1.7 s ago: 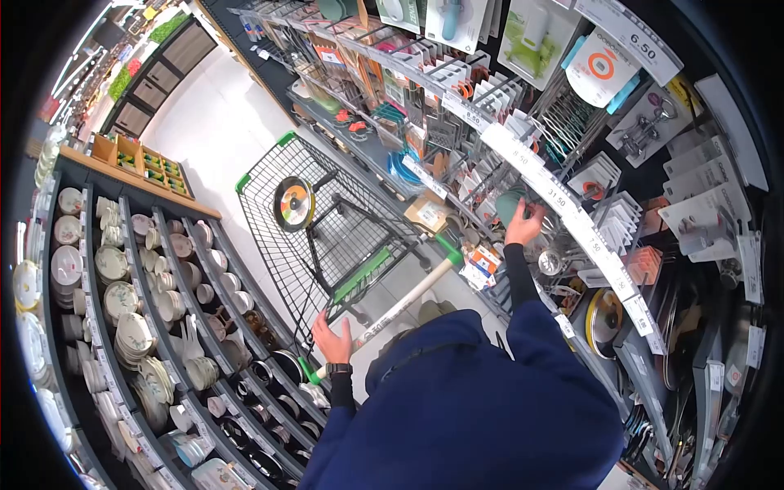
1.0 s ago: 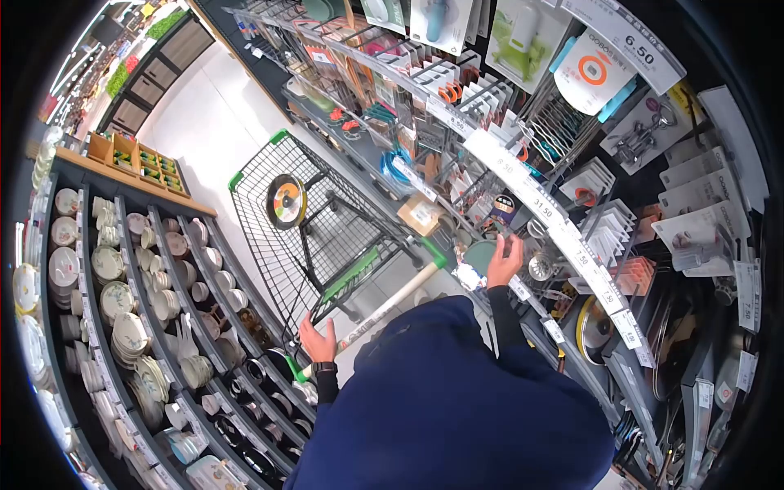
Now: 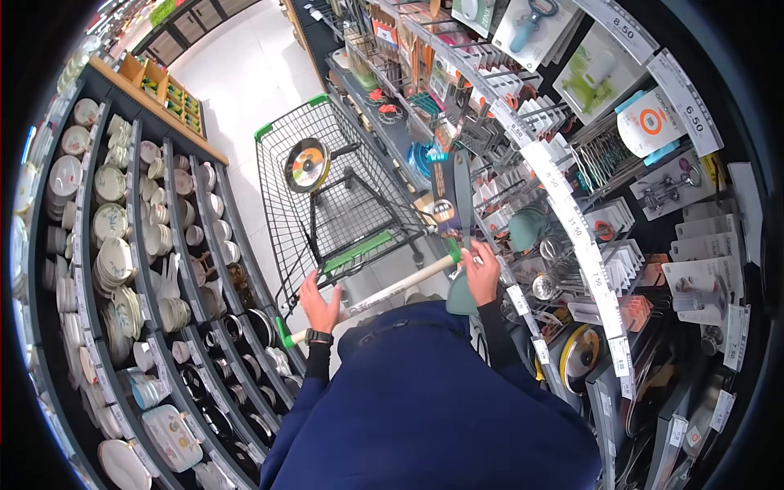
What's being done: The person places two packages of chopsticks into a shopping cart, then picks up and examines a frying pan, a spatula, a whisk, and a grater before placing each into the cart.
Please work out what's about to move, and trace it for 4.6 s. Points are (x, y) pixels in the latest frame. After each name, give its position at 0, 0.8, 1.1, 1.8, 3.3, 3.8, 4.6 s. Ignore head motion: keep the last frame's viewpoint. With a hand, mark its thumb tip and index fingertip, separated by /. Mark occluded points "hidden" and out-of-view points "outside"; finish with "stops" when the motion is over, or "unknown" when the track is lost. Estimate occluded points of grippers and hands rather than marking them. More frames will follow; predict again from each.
green silicone spatula with card: (463, 233) (373, 246) (358, 248) (331, 279) (350, 244) (381, 205) (357, 165)
left hand: (338, 286)/(316, 271) (392, 305)/(393, 283) (384, 308)/(386, 286) (380, 328)/(393, 308) (382, 303)/(386, 279) (389, 287)/(390, 263) (352, 263)/(355, 258)
right hand: (465, 250)/(469, 241) (394, 243)/(389, 235) (397, 265)/(377, 266) (386, 281)/(365, 275) (393, 264)/(381, 246) (390, 254)/(384, 234) (366, 225)/(362, 219)

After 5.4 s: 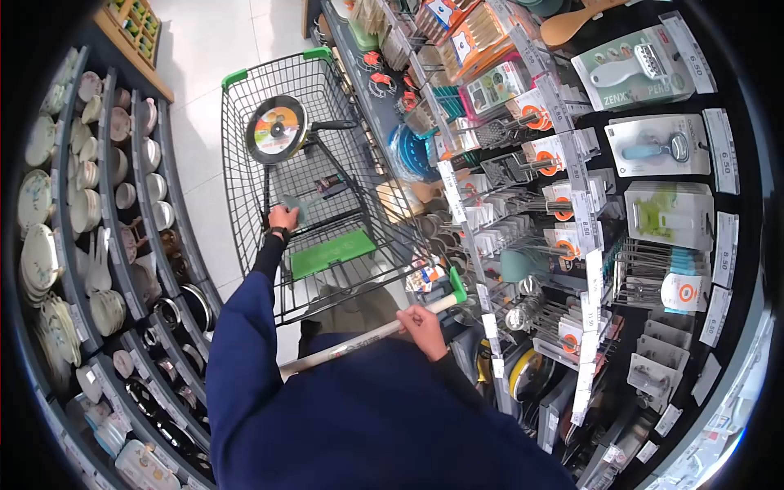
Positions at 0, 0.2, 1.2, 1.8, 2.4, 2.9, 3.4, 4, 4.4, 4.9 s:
wire shopping cart with green trim: (312, 190) (312, 190) (312, 190) (321, 162) (313, 134) (310, 127) (304, 124) stops
green silicone spatula with card: (312, 198) (322, 193) (336, 212) stops
green silicone spatula with card: (518, 265) (518, 265) (518, 265) (518, 265) (519, 267) (514, 279) (499, 289) (433, 248) (437, 240) (431, 236)
left hand: (298, 207)/(290, 214) (302, 206)/(290, 209) (323, 270)/(318, 251) (360, 300)/(347, 247) (347, 253)/(326, 200) (348, 243)/(324, 190) (386, 312)/(373, 276) (405, 313)/(406, 296) (420, 345)/(416, 318) (415, 347)/(410, 316)
right hand: (399, 314)/(401, 319) (419, 315)/(418, 320) (418, 309)/(418, 308) (527, 281)/(529, 282) (541, 271)/(540, 276) (523, 290)/(525, 286) (510, 300)/(511, 294) (446, 275)/(443, 260) (443, 305)/(430, 279) (446, 313)/(420, 291)

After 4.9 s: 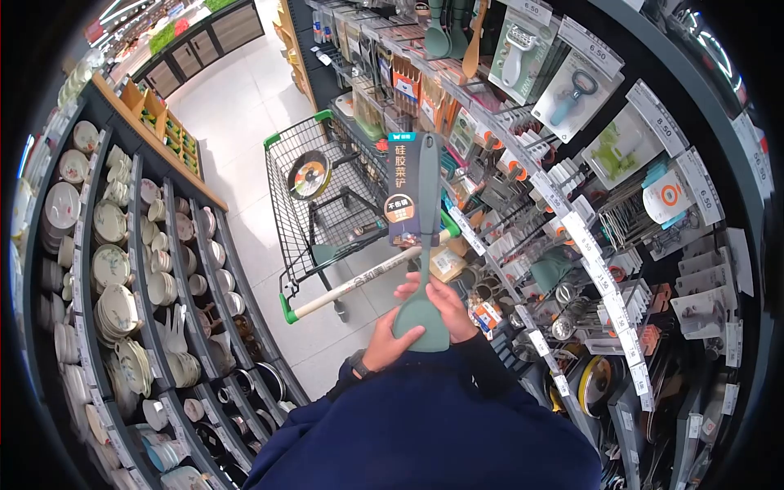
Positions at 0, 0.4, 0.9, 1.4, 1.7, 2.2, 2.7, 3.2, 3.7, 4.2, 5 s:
green silicone spatula with card: (425, 249) (433, 246) (431, 249) (427, 252) (426, 253) (436, 251) (449, 244) (440, 240) (433, 238) (429, 251) (417, 250)
left hand: (422, 328)/(417, 308) (428, 345)/(428, 327) (431, 348)/(428, 342) (428, 352)/(425, 345) (425, 353)/(421, 346) (412, 348)/(420, 358) (412, 335)/(418, 356) (413, 328)/(420, 349) (405, 321)/(409, 335) (399, 312)/(411, 308) (403, 332)/(413, 335)
right hand: (427, 285)/(407, 275) (435, 284)/(417, 275) (435, 290)/(415, 283) (432, 296)/(412, 290) (430, 303)/(410, 293) (437, 297)/(416, 285) (445, 283)/(425, 270) (447, 271)/(421, 267) (442, 272)/(417, 267) (430, 284)/(419, 275) (419, 282)/(391, 284)

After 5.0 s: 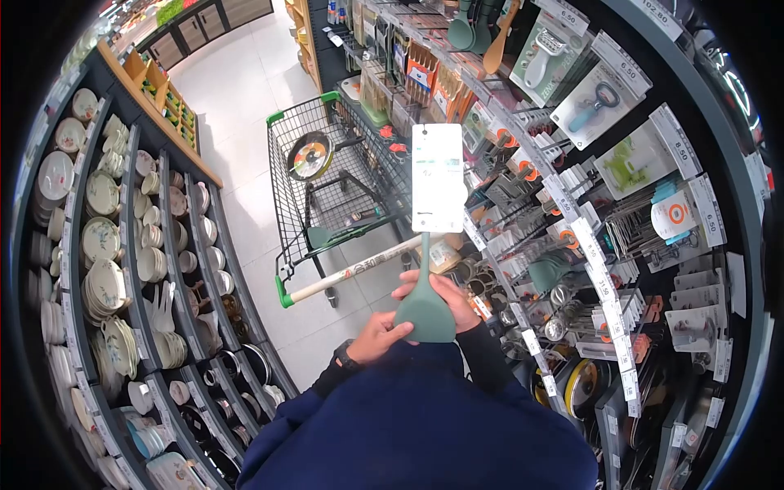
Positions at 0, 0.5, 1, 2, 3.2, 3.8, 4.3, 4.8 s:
green silicone spatula with card: (426, 241) (423, 237) (435, 224) (461, 218) (435, 239) (380, 197) (400, 124) (329, 142)
left hand: (410, 324)/(419, 327) (411, 320)/(420, 325) (412, 316)/(410, 337) (414, 314)/(419, 309) (408, 326)/(419, 313) (397, 301)/(397, 284) (380, 238)/(377, 234) (315, 211)/(313, 223)
right hand: (433, 275)/(403, 274) (430, 270)/(399, 273) (438, 260)/(407, 257) (454, 251)/(425, 247) (415, 269)/(416, 265) (383, 245)/(384, 244) (380, 213)/(377, 210) (388, 216)/(386, 217)

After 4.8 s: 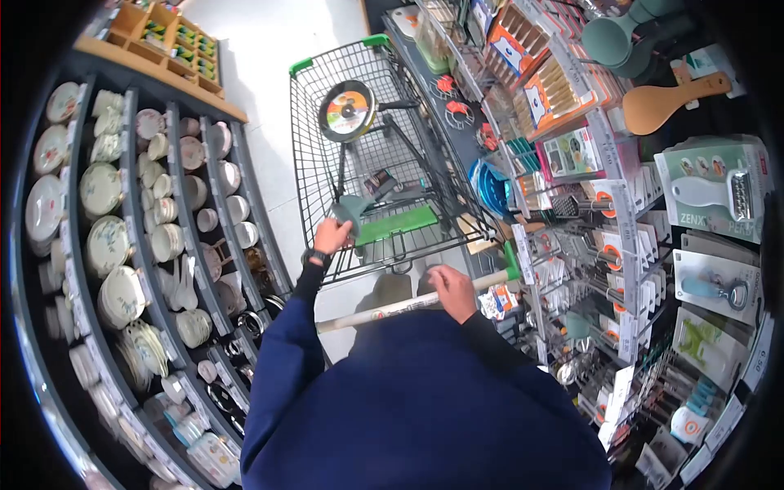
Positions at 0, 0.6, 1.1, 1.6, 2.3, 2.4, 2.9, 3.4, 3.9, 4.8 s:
wire shopping cart with green trim: (374, 171) (374, 171) (374, 171) (374, 171) (381, 162) (374, 157) (348, 127) stops
green silicone spatula with card: (365, 201) (370, 174) (378, 181) (427, 223) stops
steel whisk with white card: hidden hidden hidden hidden hidden hidden hidden hidden (585, 327) (541, 311)
left hand: (347, 222)/(344, 235) (357, 196)/(350, 200) (347, 198)/(340, 199) (376, 198)/(376, 191) (399, 300)/(381, 258) (398, 290)/(383, 249) (366, 242)/(353, 212) (391, 245)/(374, 211) (517, 364)/(541, 340) (513, 365)/(516, 347)
right hand: (436, 273)/(433, 271) (448, 250)/(451, 265) (450, 250)/(452, 265) (451, 265)/(452, 276) (471, 261)/(473, 261) (469, 248)/(471, 250) (437, 222)/(443, 214) (570, 338)/(571, 339) (582, 330)/(587, 328) (544, 314)/(528, 305)

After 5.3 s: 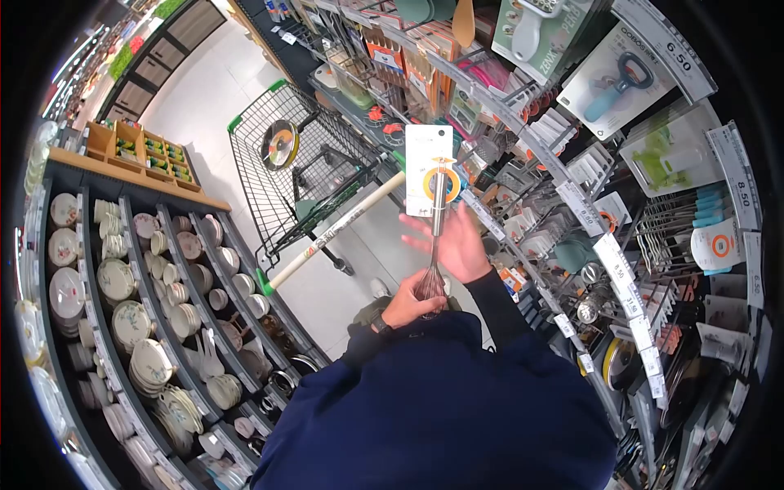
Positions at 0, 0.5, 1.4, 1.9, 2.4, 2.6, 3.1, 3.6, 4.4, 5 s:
steel whisk with white card: (436, 227) (378, 225) (385, 229) (434, 222) (460, 217) (460, 213) (447, 200) (454, 209) (459, 215) (461, 216)
left hand: (444, 297)/(441, 285) (373, 308)/(381, 292) (363, 299)/(387, 291) (414, 294)/(433, 284) (428, 285)/(446, 277) (425, 279)/(443, 270) (412, 270)/(431, 259) (417, 275)/(437, 266) (420, 280)/(442, 273) (424, 280)/(443, 272)
right hand: (461, 198)/(421, 191) (393, 189)/(361, 175) (389, 201)/(379, 173) (440, 206)/(426, 169) (503, 156)/(478, 133) (503, 151)/(477, 129) (485, 141)/(460, 127) (500, 151)/(466, 134) (495, 159)/(471, 141) (500, 157)/(474, 143)

